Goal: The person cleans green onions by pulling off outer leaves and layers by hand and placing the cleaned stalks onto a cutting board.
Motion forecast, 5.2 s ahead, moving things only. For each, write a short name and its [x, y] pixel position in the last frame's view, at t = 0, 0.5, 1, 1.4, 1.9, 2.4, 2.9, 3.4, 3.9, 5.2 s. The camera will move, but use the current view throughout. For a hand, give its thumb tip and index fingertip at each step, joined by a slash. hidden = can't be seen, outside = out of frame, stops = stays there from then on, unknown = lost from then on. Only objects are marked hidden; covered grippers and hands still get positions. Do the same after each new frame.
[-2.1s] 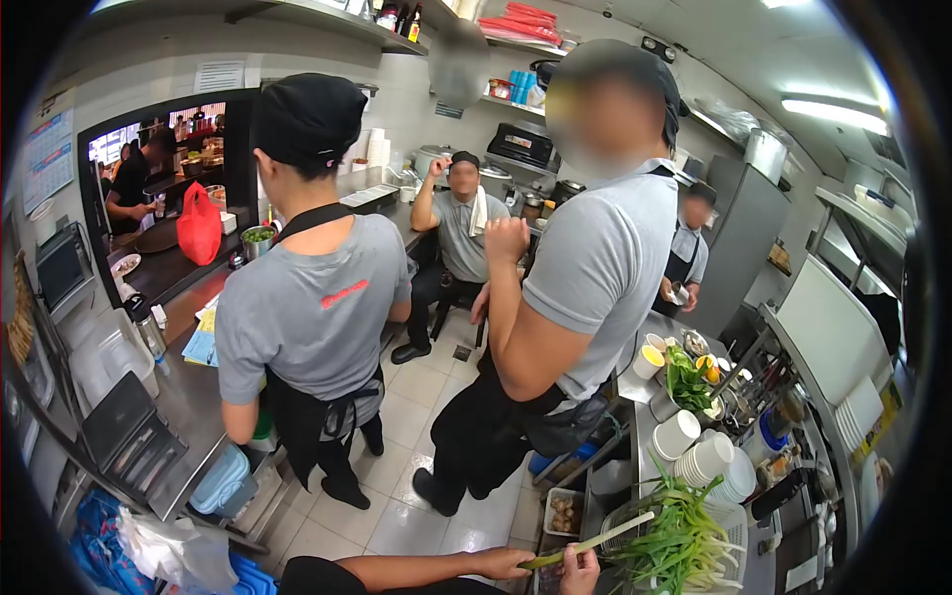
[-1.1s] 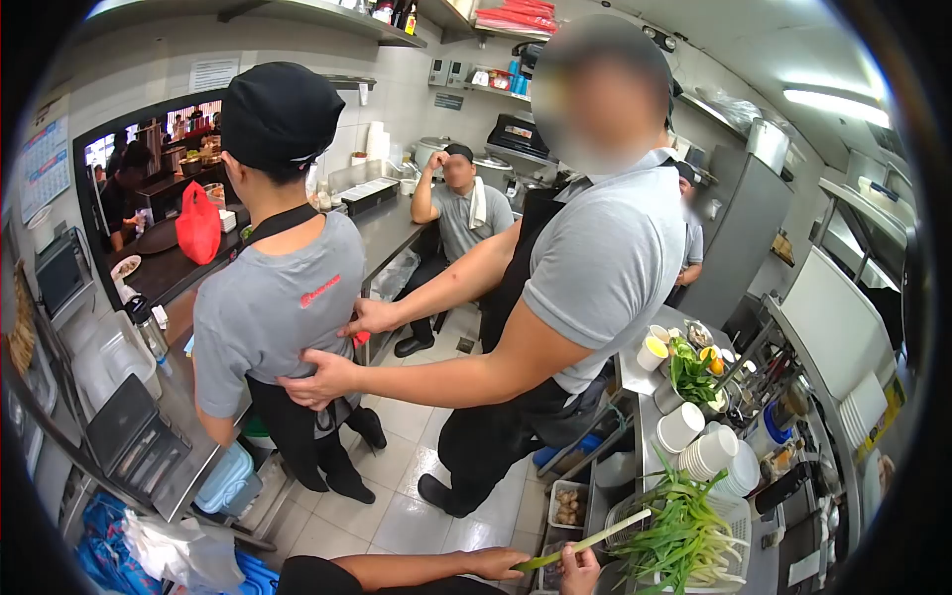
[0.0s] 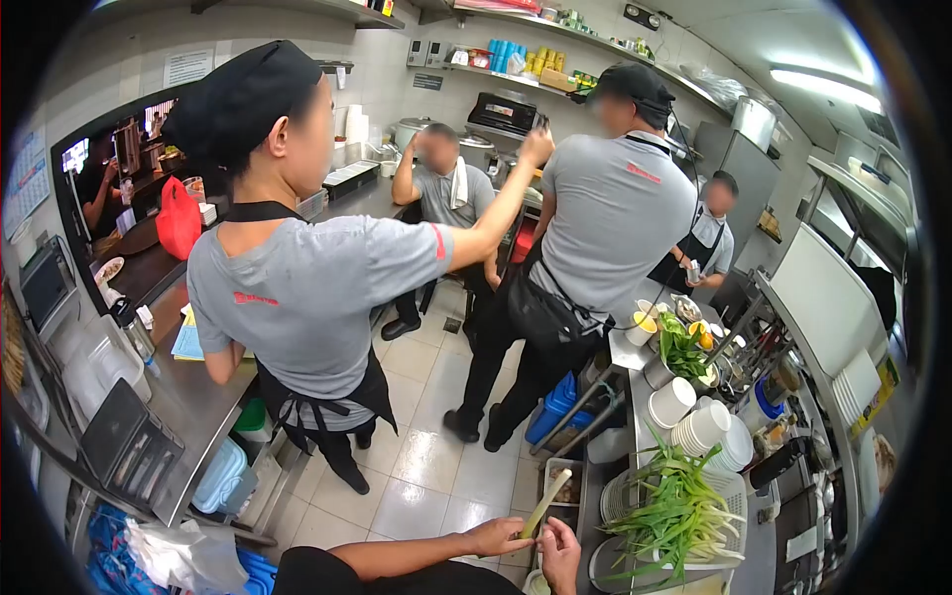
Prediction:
green onion stalk: [535, 516] [521, 525] [497, 512] [501, 519] [505, 514] [507, 501] [505, 499] [514, 452] [523, 477] outside
left hand: [531, 543]/[525, 537] [530, 547]/[522, 541] [525, 519]/[515, 526] [522, 534]/[516, 525] [525, 540]/[520, 524] [528, 525]/[522, 510] [531, 520]/[525, 504] [555, 474]/[549, 451] [565, 501]/[560, 476] outside
right hand: [545, 536]/[549, 524] [532, 550]/[532, 541] [523, 543]/[525, 541] [526, 542]/[526, 541] [528, 546]/[529, 540] [531, 536]/[532, 532] [534, 538]/[534, 531] [556, 526]/[554, 512] [569, 545]/[564, 535] outside

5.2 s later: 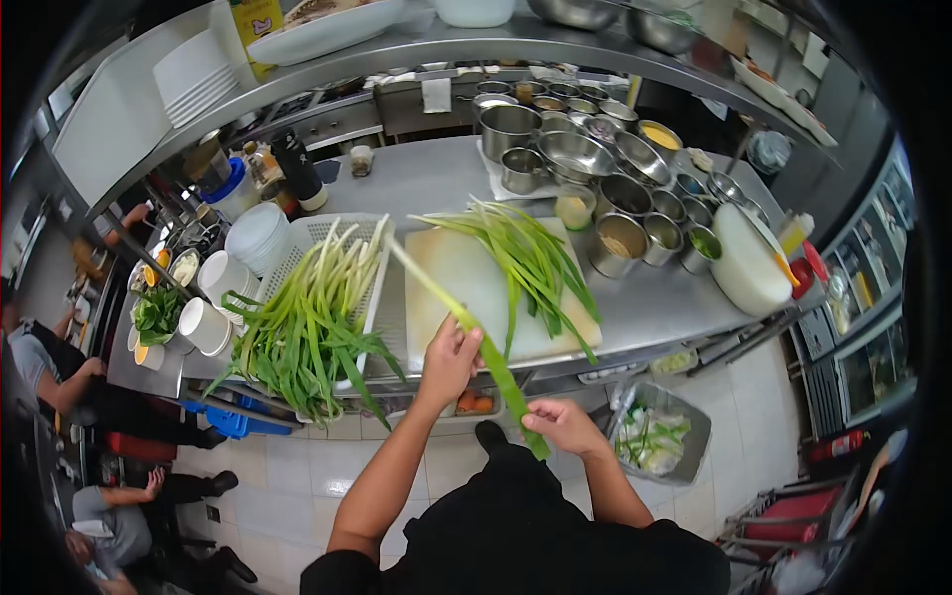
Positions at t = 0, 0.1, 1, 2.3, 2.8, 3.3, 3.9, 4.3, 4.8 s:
green onion stalk: [470, 324] [480, 288] [471, 270] stops
green onion stalk: hidden hidden hidden [308, 293] [321, 260] [329, 274] [272, 281] [227, 342] [224, 371]
left hand: [476, 333]/[462, 307] [487, 289]/[470, 267] [362, 444]/[354, 433] [300, 446]/[293, 438] [249, 333]/[244, 322] [311, 244]/[324, 248] [222, 246]/[236, 233] [164, 307]/[176, 279] [164, 345]/[177, 313]
right hand: [524, 422]/[518, 422] [532, 381]/[526, 381] [304, 288]/[320, 285] [293, 277]/[302, 275] [298, 232]/[296, 233] [319, 253]/[320, 251] [354, 293]/[342, 311] [369, 343]/[350, 344] [327, 370]/[339, 387]

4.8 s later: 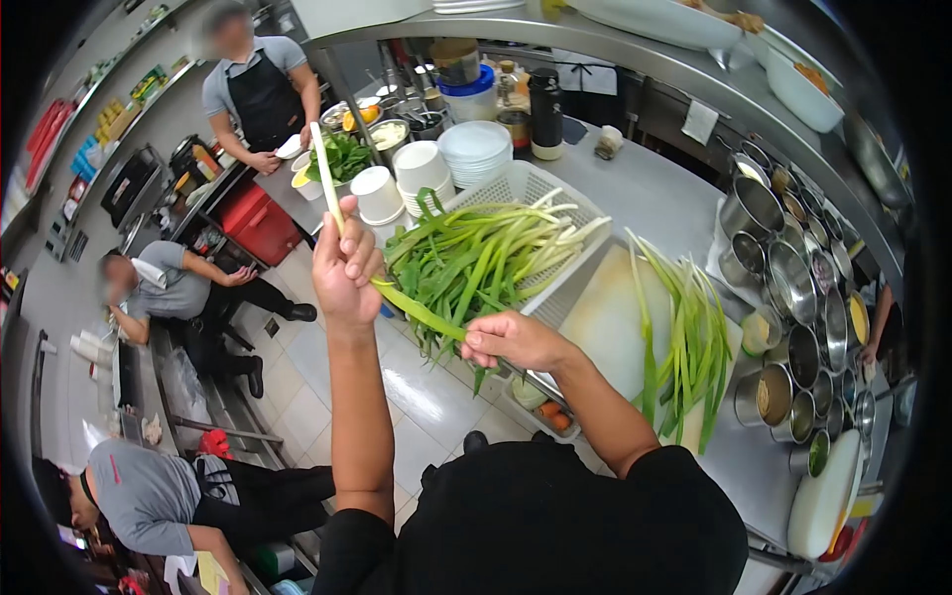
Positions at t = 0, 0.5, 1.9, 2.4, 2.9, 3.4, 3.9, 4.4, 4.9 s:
green onion stalk: [372, 280] [326, 301] [319, 314] [316, 322] [304, 327] [282, 338] [304, 349] [331, 358] [310, 346]
green onion stalk: hidden hidden hidden hidden hidden hidden hidden [465, 221] [514, 145]
left hand: [324, 220]/[355, 199] [257, 252]/[275, 228] [248, 268]/[270, 241] [232, 297]/[251, 260] [219, 299]/[236, 265] [191, 322]/[208, 283] [287, 332]/[304, 334] [320, 344]/[332, 350] [303, 325]/[314, 337]
right hand: [469, 340]/[468, 359] [520, 347]/[511, 359] [489, 349]/[486, 349] [494, 323]/[489, 332] [486, 326]/[478, 333] [487, 307]/[483, 316] [469, 197]/[485, 203] [453, 204]/[458, 212] [533, 140]/[529, 138]

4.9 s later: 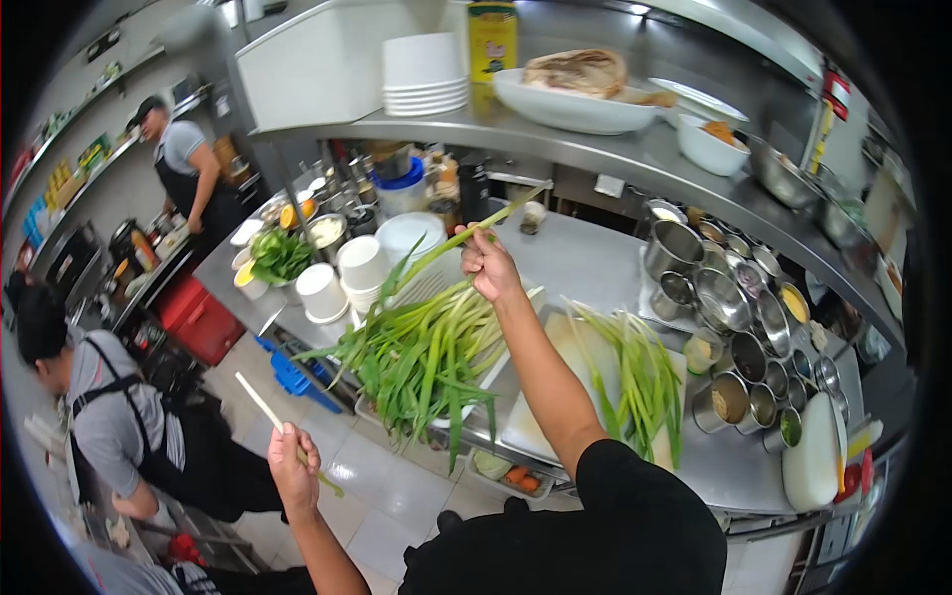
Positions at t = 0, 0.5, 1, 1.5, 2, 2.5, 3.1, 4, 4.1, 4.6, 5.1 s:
green onion stalk: [295, 446] [366, 351] [411, 338] [398, 352] [422, 348] [507, 354] [615, 387] [598, 383] [598, 383] [598, 383] hidden
green onion stalk: [458, 238] [513, 285] [441, 350] [423, 365] [442, 361] [520, 378] [630, 401] [611, 382] [611, 382] [611, 382] hidden
large curved green onion: hidden hidden hidden hidden hidden hidden hidden hidden hidden [444, 337] [438, 290]
gray lined waste bin: hidden hidden hidden hidden [663, 574] [663, 574] [682, 576] [655, 563] [655, 563] [655, 563] hidden
left hand: [285, 426]/[297, 437] [396, 354]/[398, 362] [447, 336]/[442, 335] [422, 347]/[422, 346] [429, 338]/[437, 343] [559, 378]/[565, 356] [681, 381]/[685, 386] [510, 311]/[495, 302] [465, 310]/[450, 302] [456, 334]/[440, 326] [454, 294]/[447, 290]
right hand: [475, 232]/[472, 230] [529, 280]/[504, 272] [462, 373]/[452, 372] [441, 395]/[436, 398] [493, 407]/[491, 399] [803, 509]/[800, 496] [709, 568]/[722, 566] [708, 478]/[713, 470] [698, 468]/[704, 459] [622, 428]/[626, 417] [603, 395]/[603, 382]

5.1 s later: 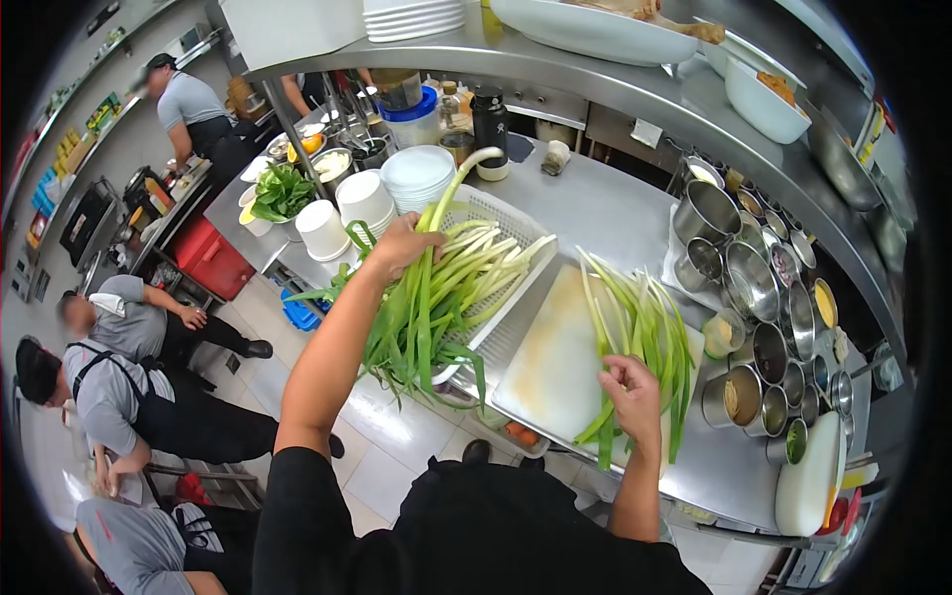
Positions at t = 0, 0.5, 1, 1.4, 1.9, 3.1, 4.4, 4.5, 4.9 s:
large curved green onion: [430, 235] [444, 235] [506, 225] [510, 187] [463, 194] [381, 195] [447, 213] [443, 215] [437, 240]
left hand: [446, 240]/[440, 234] [460, 213]/[449, 218] [424, 250]/[412, 256] [486, 171]/[486, 184] [463, 148]/[469, 160] [322, 137]/[348, 132] [409, 146]/[404, 164] [398, 149]/[402, 164] [378, 173]/[392, 183]
right hand: [602, 376]/[605, 362] [439, 273]/[435, 267] [503, 248]/[492, 233] [515, 218]/[497, 209] [498, 261]/[493, 279] [604, 309]/[595, 318] [506, 293]/[493, 307] [506, 298]/[495, 315] [498, 325]/[486, 340]

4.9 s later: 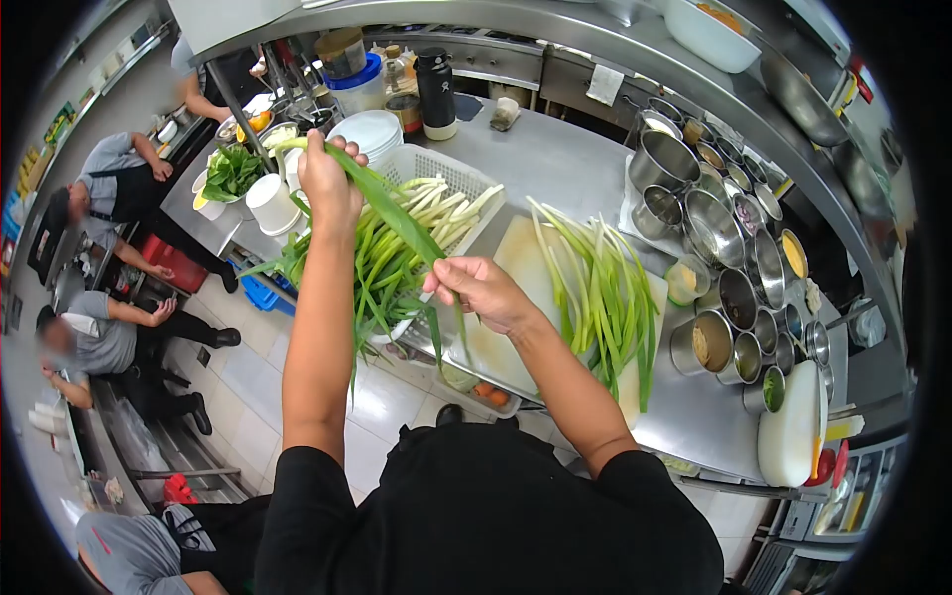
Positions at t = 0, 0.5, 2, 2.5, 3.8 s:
large curved green onion: [372, 190] [449, 206] [571, 312] [571, 312] hidden
long leafy green onion: hidden hidden [343, 257] [322, 231] [406, 218]
gray lined waste bin: hidden [690, 488] [619, 513] [619, 507] hidden
left hand: [311, 132]/[326, 140] [374, 126]/[382, 139] [358, 219]/[353, 212] [327, 165]/[339, 176] [414, 165]/[404, 171]
right hand: [438, 270]/[427, 288] [538, 288]/[525, 295] [647, 530]/[658, 536] [634, 533]/[638, 535] [419, 216]/[413, 212]

